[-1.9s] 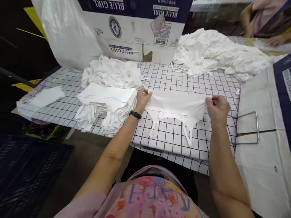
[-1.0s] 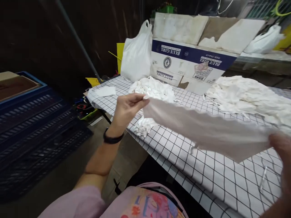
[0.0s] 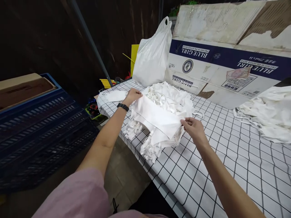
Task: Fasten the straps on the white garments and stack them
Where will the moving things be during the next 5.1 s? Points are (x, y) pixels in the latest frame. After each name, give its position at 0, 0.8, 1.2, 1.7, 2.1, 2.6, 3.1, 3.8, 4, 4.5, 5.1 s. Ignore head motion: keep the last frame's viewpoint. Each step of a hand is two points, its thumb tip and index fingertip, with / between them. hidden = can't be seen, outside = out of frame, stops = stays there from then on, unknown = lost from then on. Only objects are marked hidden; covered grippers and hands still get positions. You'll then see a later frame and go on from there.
white strapped bra top: (157, 118) (161, 119) (164, 120) (164, 118) (165, 118) (161, 117) stops
white strapped bra top: hidden hidden hidden hidden hidden hidden hidden hidden hidden (186, 118) (192, 102)
left hand: (143, 96)/(142, 96) (148, 101)/(146, 102) (147, 102)/(146, 102) (145, 105)/(146, 102) (144, 108)/(144, 109) (138, 133)/(135, 128) (138, 125)/(137, 124) (178, 130)/(175, 121) (181, 132)/(177, 124) (182, 115)/(181, 114) (189, 96)/(186, 99)
right hand: (181, 120)/(183, 123) (184, 121)/(184, 125) (185, 122)/(186, 125) (184, 122)/(186, 125) (186, 122)/(187, 124) (176, 126)/(175, 123) (176, 132)/(175, 125) (194, 158)/(190, 149) (195, 159)/(191, 151) (192, 131)/(187, 124) (205, 95)/(203, 97)

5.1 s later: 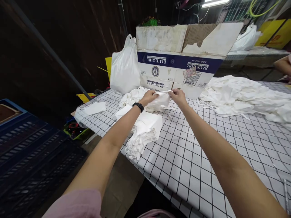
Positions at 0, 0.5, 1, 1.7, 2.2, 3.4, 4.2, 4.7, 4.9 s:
white strapped bra top: (161, 100) (194, 112) (241, 178) (199, 176) (199, 176) (213, 173) (210, 168) (200, 155) (199, 155)
left hand: (158, 96)/(156, 98) (184, 99)/(178, 99) (212, 154)/(206, 156) (175, 167)/(177, 165) (187, 169)/(183, 169) (198, 158)/(192, 156) (194, 141)/(192, 142) (172, 126)/(175, 123) (169, 123)/(173, 120)
right hand: (170, 93)/(168, 94) (226, 81)/(220, 95) unknown

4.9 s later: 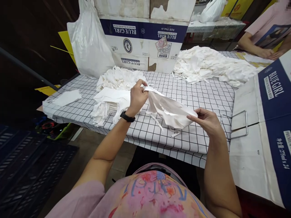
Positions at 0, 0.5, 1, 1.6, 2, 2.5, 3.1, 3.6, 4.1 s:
white strapped bra top: (169, 110) (177, 103) (170, 122) (167, 122) (165, 118) (169, 120) (178, 103) (174, 104) (171, 97)
left hand: (145, 92)/(147, 88) (142, 95)/(148, 89) (154, 124)/(152, 123) (153, 111)/(154, 112) (159, 104)/(157, 106) (166, 107)/(161, 108) (146, 81)/(140, 85) (140, 75)/(133, 83) (140, 74)/(133, 75)
right hand: (187, 117)/(192, 117) (207, 112)/(209, 108) (188, 121)/(188, 120) (175, 116)/(178, 117) (171, 117)/(170, 109) (173, 111)/(176, 112) (216, 92)/(217, 101) (213, 98)/(214, 102) (209, 93)/(213, 96)

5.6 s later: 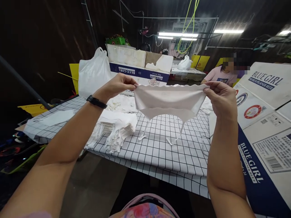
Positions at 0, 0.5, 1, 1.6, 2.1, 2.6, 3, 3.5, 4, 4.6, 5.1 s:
white strapped bra top: (170, 102) (165, 117) (158, 120) (163, 107) (177, 107) (176, 142) (165, 141) (167, 135) (164, 134) stops
left hand: (138, 88)/(138, 87) (139, 103)/(134, 104) (135, 106)/(132, 103) (132, 89)/(130, 86) (131, 77)/(122, 75) (137, 114)/(135, 109) (148, 129)/(149, 124) (151, 125)/(154, 121) (176, 144)/(180, 140) (176, 150)/(179, 141) (149, 139)/(147, 130)
right hand: (203, 90)/(204, 85) (196, 110)/(196, 111) (191, 118)/(189, 120) (195, 103)/(200, 101) unknown

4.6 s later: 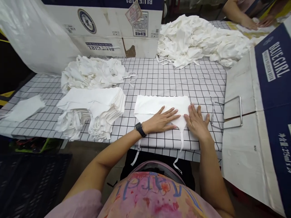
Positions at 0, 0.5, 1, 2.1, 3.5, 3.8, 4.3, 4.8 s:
white strapped bra top: (162, 108) (162, 108) (162, 108) (163, 110) (166, 120) (165, 121) (164, 118) (163, 111)
left hand: (178, 129)/(182, 115) (143, 120)/(139, 107) (149, 124)/(148, 109) (188, 135)/(191, 121) (190, 136)/(193, 120) (190, 136)/(193, 120) (190, 134)/(192, 120) (169, 118)/(171, 118)
right hand: (185, 114)/(188, 105) (185, 119)/(187, 109) (181, 124)/(181, 112) (181, 150)/(178, 152) (206, 204)/(202, 192) (209, 210)/(203, 197) (205, 178)/(200, 170) (182, 135)/(180, 134)

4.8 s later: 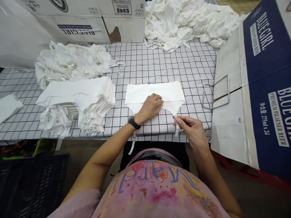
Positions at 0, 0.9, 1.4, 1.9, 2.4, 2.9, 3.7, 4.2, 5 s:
white strapped bra top: (155, 97) (155, 93) (155, 92) (155, 92) (154, 90) (155, 92) (155, 95) (155, 96) (155, 98)
left hand: (162, 104)/(163, 104) (163, 100)/(161, 104) (163, 99)/(162, 102) (163, 97)/(164, 100) (168, 99)/(169, 101) (169, 101)/(169, 105) (172, 103)/(171, 107) (179, 107)/(176, 110) (178, 110)/(179, 110)
right hand: (175, 118)/(173, 117) (168, 100)/(168, 104) (169, 100)/(168, 102) (169, 99)/(169, 101) (168, 101)/(169, 102) (169, 106)/(169, 105) (172, 110)/(173, 109) (174, 114)/(176, 110) (178, 113)/(178, 112)

